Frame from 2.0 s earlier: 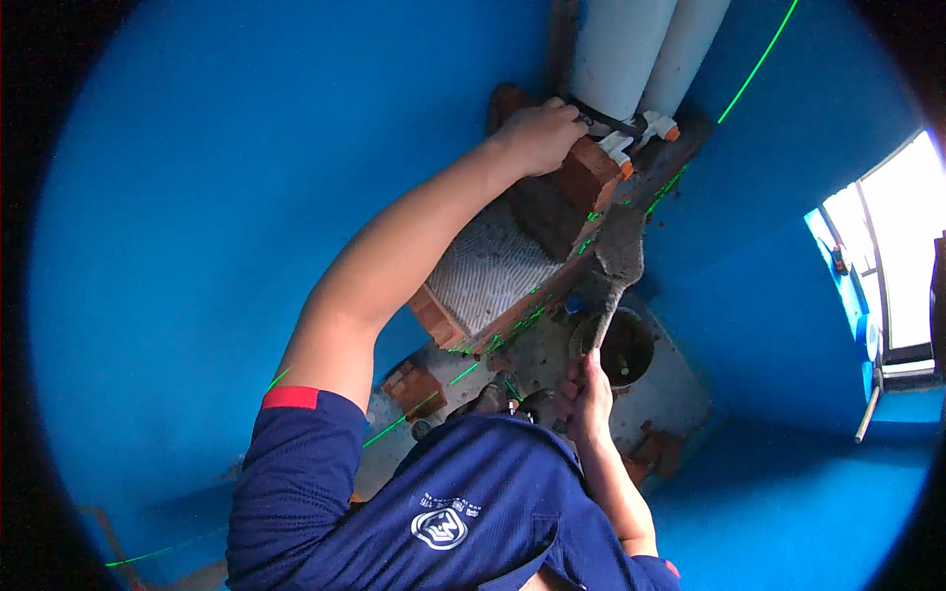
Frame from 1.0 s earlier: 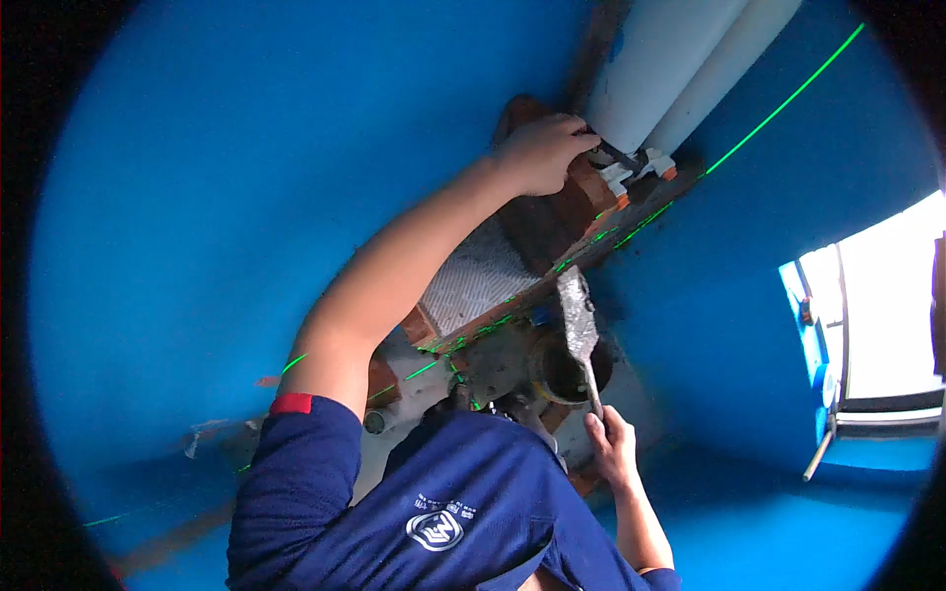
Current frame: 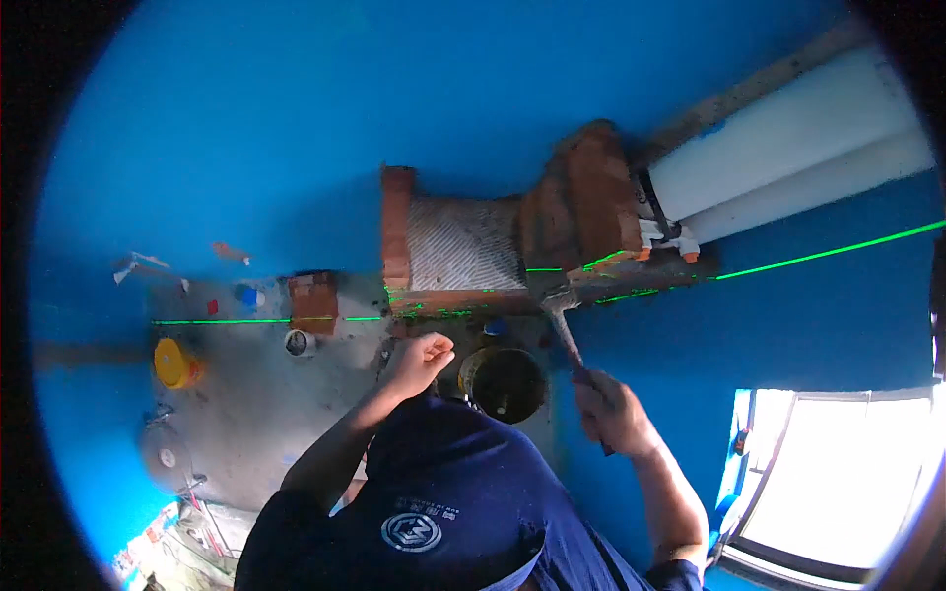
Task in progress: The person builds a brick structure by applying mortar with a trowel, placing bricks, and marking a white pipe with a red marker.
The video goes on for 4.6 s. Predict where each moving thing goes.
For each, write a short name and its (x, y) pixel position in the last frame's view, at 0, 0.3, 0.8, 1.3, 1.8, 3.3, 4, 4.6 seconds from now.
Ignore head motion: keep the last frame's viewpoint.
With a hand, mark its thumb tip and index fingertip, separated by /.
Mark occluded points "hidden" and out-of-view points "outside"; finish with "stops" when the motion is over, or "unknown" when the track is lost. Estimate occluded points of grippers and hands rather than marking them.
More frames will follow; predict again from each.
metal brick trowel: (563, 318) (571, 295) (559, 235) (555, 199) (560, 189) (587, 183) (577, 193) (603, 214)
left hand: (454, 353)/(451, 347) (427, 342)/(426, 335) (401, 326)/(399, 318) (392, 321)/(390, 314) (393, 322)/(392, 314) (396, 326)/(397, 316) (404, 328)/(402, 317) (420, 326)/(421, 316)
right hand: (582, 393)/(578, 393) (593, 344)/(589, 351) (578, 271)/(586, 292) (576, 247)/(577, 266) (581, 257)/(582, 272) (554, 258)/(541, 250) (567, 276)/(542, 265) (564, 281)/(539, 287)

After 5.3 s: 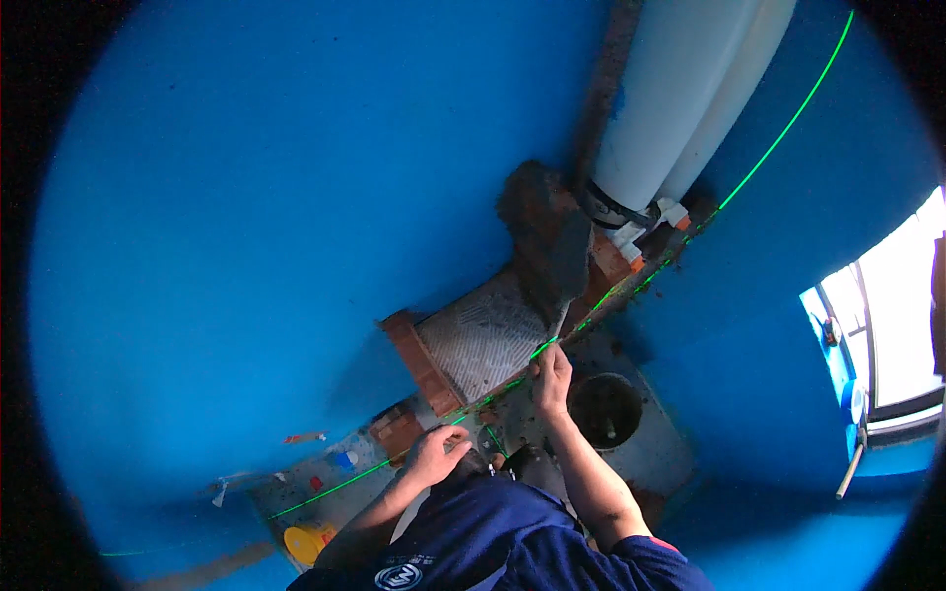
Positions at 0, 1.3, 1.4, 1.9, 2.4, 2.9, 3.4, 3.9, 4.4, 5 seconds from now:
metal brick trowel: (568, 284) (646, 294) (653, 299) (662, 249) (640, 354) (608, 350) (591, 339) (589, 340) (593, 334) (600, 336)
left hand: (469, 446)/(465, 437) (596, 296)/(576, 283) (600, 297)/(577, 283) (599, 295)/(549, 268) (564, 277)/(559, 259) (573, 259)/(604, 245) (577, 265)/(605, 254) stops
right hand: (547, 346)/(538, 364) (682, 349)/(678, 386) (691, 355)/(687, 391) (701, 316)/(686, 347) (653, 396)/(660, 408) (630, 387)/(632, 394) (614, 376)/(612, 384) (611, 376)/(612, 382) (614, 373)/(615, 380) (623, 372)/(627, 380)

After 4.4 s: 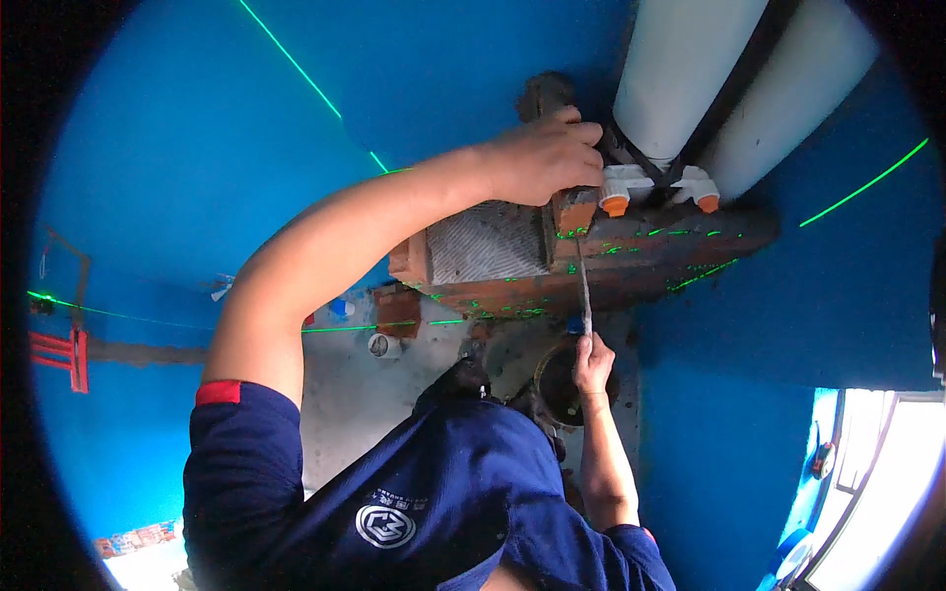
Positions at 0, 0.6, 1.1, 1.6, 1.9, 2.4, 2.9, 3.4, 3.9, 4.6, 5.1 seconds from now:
metal brick trowel: (584, 288) (588, 292) (601, 286) (645, 279) (672, 288) (554, 313) (547, 267) (532, 207) (516, 180) (511, 146) (510, 140)
left hand: (564, 184)/(595, 185) (559, 181)/(593, 183) (447, 267)/(451, 235) (400, 451)/(390, 455) (428, 402)/(416, 401) (411, 393)/(402, 398) (374, 376)/(374, 374) (374, 376)/(374, 375) (371, 380)/(369, 383) (373, 372)/(373, 372) (374, 373)/(373, 374)
right hand: (582, 336)/(583, 347) (590, 340)/(593, 353) (631, 324)/(645, 323) (676, 313)/(686, 313) (687, 332)/(697, 334) (574, 404)/(588, 405) (546, 333)/(557, 356) (537, 235)/(545, 249) (509, 178)/(519, 186) (514, 182)/(528, 186) (508, 175)/(525, 174)

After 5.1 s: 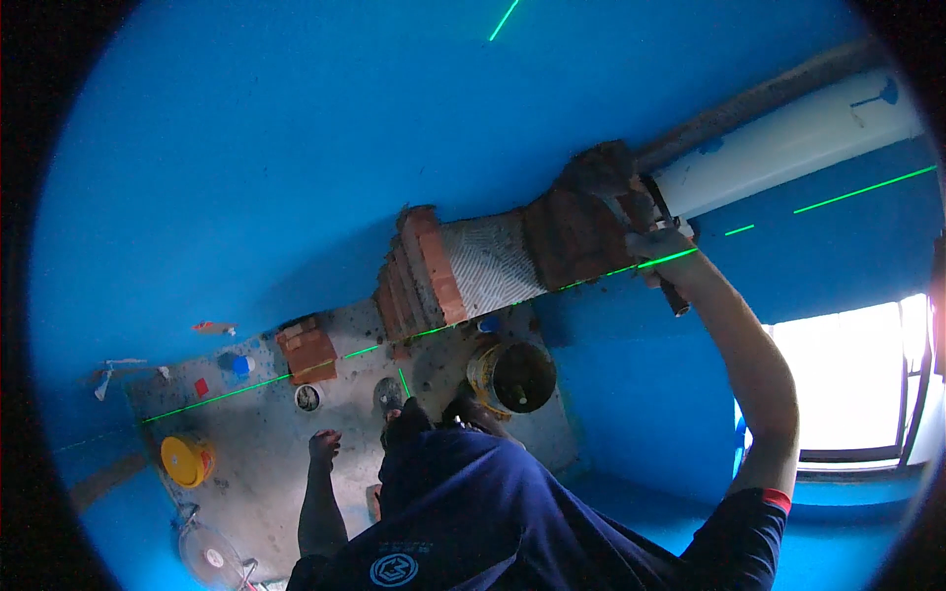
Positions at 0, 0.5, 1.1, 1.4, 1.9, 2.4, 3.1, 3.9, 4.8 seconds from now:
metal brick trowel: (613, 201) (613, 198) (623, 189) (686, 197) (666, 356) (681, 327) (644, 351) (612, 374) (614, 384)
left hand: (338, 433)/(335, 433) (340, 427)/(337, 427) (333, 431)/(330, 429) (330, 426)/(328, 426) (348, 411)/(345, 412) (465, 383)/(465, 365) (435, 398)/(428, 387) (428, 393)/(419, 399) (442, 410)/(438, 409)
right hand: (619, 233)/(624, 231) (626, 237)/(629, 233) (647, 234)/(654, 248) (690, 282)/(690, 298) (649, 417)/(647, 421) (673, 391)/(671, 384) (635, 408)/(636, 404) (604, 435)/(606, 429) (610, 437)/(610, 432)

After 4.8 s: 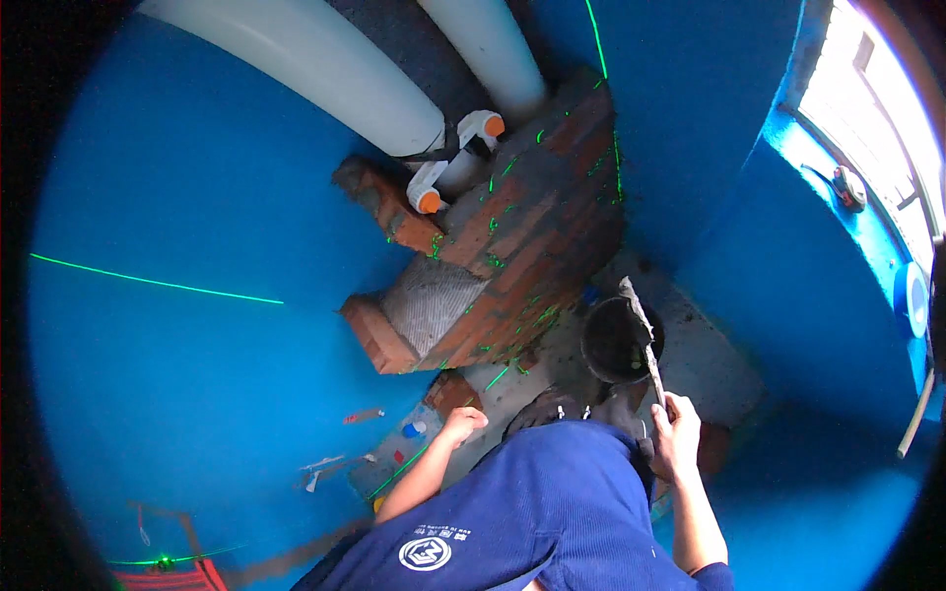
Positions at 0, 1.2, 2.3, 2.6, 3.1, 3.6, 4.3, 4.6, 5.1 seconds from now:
metal brick trowel: (643, 331) (700, 457) (663, 447) (655, 453) (694, 445) (729, 406) (770, 373) (767, 371) (758, 358)
red clay brick: (617, 385) (617, 385) (629, 359) (625, 358) (644, 366) (661, 261) (547, 75) stops
left hand: (486, 423)/(485, 423) (467, 400)/(468, 394) (629, 386)/(613, 370) (624, 376)/(613, 360) (609, 359)/(630, 372) (648, 281)/(649, 240) (550, 76)/(528, 56) (547, 82)/(513, 48) (541, 83)/(514, 57)
right hand: (656, 408)/(663, 398) (649, 505)/(653, 502) (627, 457)/(626, 460) (622, 469)/(624, 469) (632, 481)/(648, 472) (681, 458)/(686, 454) (727, 431)/(733, 428) (720, 427)/(724, 425) (715, 422)/(719, 420)

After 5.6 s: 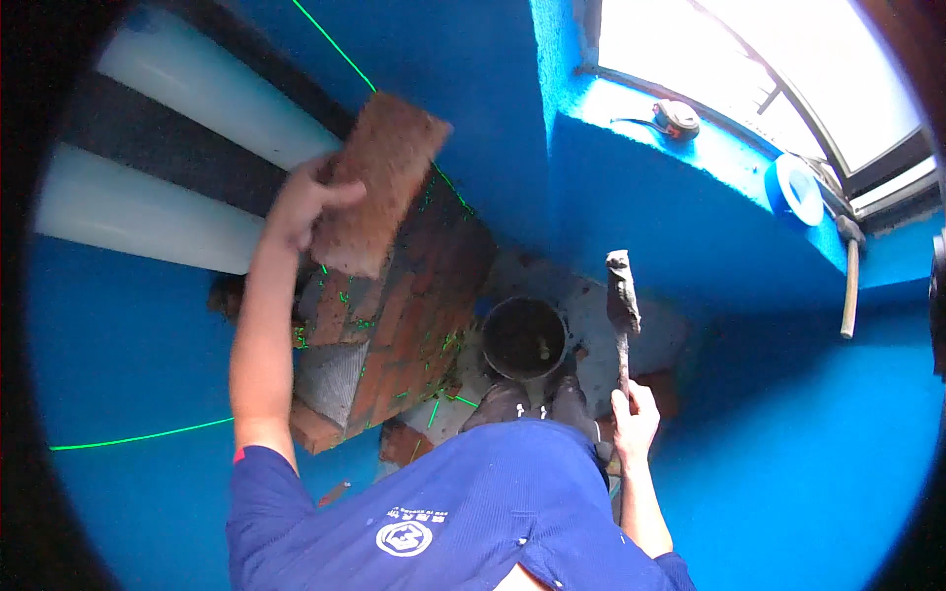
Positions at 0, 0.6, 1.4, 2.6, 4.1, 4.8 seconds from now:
metal brick trowel: (624, 316) (575, 300) (590, 295) (555, 275) (500, 281) (531, 315)
red clay brick: (378, 183) (485, 331) (474, 330) (444, 300) (405, 293) (413, 319)
left hand: (366, 190)/(364, 160) (445, 355)/(486, 285) (444, 363)/(471, 300) (442, 346)/(403, 299) (420, 333)/(374, 309) (411, 362)/(373, 312)
right hand: (617, 397)/(623, 388) (623, 378)/(623, 360) (641, 364)/(642, 347) (602, 395)/(580, 391) (555, 366)/(545, 370) (598, 379)/(597, 392)

